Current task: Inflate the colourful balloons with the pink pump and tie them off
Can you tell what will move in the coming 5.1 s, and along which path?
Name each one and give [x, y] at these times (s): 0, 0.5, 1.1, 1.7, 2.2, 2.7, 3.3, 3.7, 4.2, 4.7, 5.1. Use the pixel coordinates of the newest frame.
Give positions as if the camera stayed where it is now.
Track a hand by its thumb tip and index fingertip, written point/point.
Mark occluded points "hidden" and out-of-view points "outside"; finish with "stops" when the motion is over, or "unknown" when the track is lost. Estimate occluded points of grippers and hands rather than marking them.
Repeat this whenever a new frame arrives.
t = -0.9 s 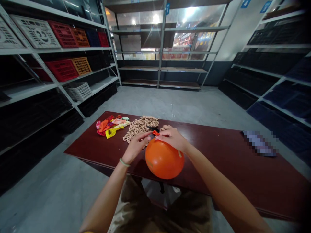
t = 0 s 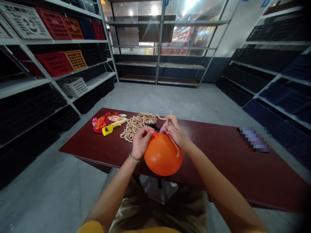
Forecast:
inflated orange balloon: [163, 154] [164, 156] [164, 154] [163, 143] [163, 143] [160, 142] [160, 152] [160, 155] [161, 154] [161, 155] [161, 147]
short beige string: [173, 139] [174, 145] [173, 144] [153, 136] [153, 136] [160, 132] [157, 138] [157, 140] [156, 139] [156, 138] [155, 136]
left hand: [153, 130]/[153, 131] [153, 132]/[154, 132] [153, 130]/[154, 132] [154, 127]/[153, 130] [154, 130]/[154, 132] [152, 131]/[153, 132] [155, 134]/[158, 134] [158, 140]/[155, 143] [158, 137]/[156, 140] [159, 138]/[155, 141] [154, 132]/[150, 136]
right hand: [166, 125]/[165, 120] [159, 130]/[155, 132] [159, 131]/[160, 131] [161, 134]/[157, 137] [157, 138]/[155, 140] [169, 129]/[168, 131] [164, 136]/[162, 137] [163, 138]/[159, 138] [160, 134]/[157, 134] [157, 133]/[154, 131] [166, 135]/[160, 139]

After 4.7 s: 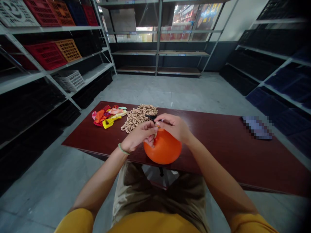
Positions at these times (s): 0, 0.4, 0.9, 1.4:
inflated orange balloon: [163, 145] [162, 138] [166, 136] [171, 140]
left hand: [161, 129]/[156, 132] [155, 122]/[151, 127] [158, 129]/[155, 132] [158, 131]/[156, 135]
right hand: [159, 123]/[155, 122] [167, 125]/[162, 129] [169, 125]/[162, 124] [163, 130]/[159, 127]

